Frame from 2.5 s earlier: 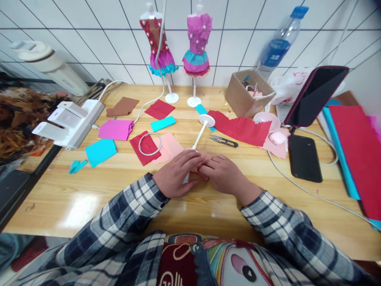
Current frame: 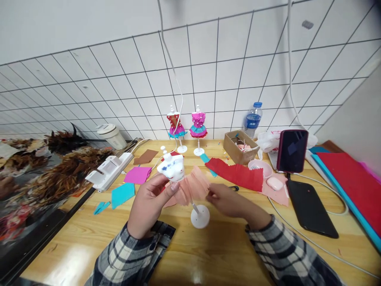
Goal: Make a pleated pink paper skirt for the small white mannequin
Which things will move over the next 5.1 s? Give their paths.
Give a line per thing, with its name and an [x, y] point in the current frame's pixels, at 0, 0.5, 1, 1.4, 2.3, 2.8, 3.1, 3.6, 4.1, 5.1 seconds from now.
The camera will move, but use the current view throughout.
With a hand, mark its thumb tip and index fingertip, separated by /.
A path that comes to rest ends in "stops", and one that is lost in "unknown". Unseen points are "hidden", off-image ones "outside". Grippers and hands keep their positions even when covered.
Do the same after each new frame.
small white mannequin on a stand: [179, 183] [189, 193] [189, 202] [192, 204] [192, 206] [188, 206] [191, 205] [190, 206] [186, 206] [188, 212]
pleated light pink paper skirt: [192, 188] [196, 202] [196, 214] [199, 219] [201, 221] [196, 216] [202, 218] [201, 222] [200, 224] [204, 230]
left hand: [180, 185]/[181, 176] [186, 195]/[191, 185] [189, 204]/[193, 196] [197, 216]/[193, 202] [199, 213]/[192, 206] [191, 210]/[193, 197] [195, 214]/[192, 201] [194, 210]/[192, 199] [193, 209]/[191, 198] [192, 212]/[186, 201]
right hand: [202, 196]/[194, 191] [200, 189]/[195, 182] [194, 202]/[196, 196] [195, 204]/[199, 203] [197, 205]/[200, 205] [200, 205]/[200, 201] [198, 207]/[198, 206] [195, 208]/[198, 206] [194, 209]/[198, 201] [199, 206]/[196, 209]

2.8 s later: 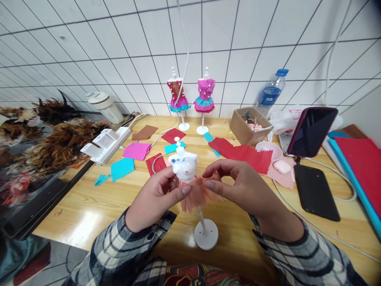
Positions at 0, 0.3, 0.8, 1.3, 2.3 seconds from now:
pleated light pink paper skirt: [198, 195] [204, 197] [203, 200] [202, 203] [207, 210]
left hand: [193, 188]/[194, 175] [197, 192]/[193, 179] [195, 189]/[193, 177] [194, 187]/[193, 175] [194, 190]/[187, 178]
right hand: [203, 184]/[203, 179] [201, 185]/[200, 184] [196, 186]/[200, 185] [196, 188]/[200, 179] [203, 184]/[200, 189]

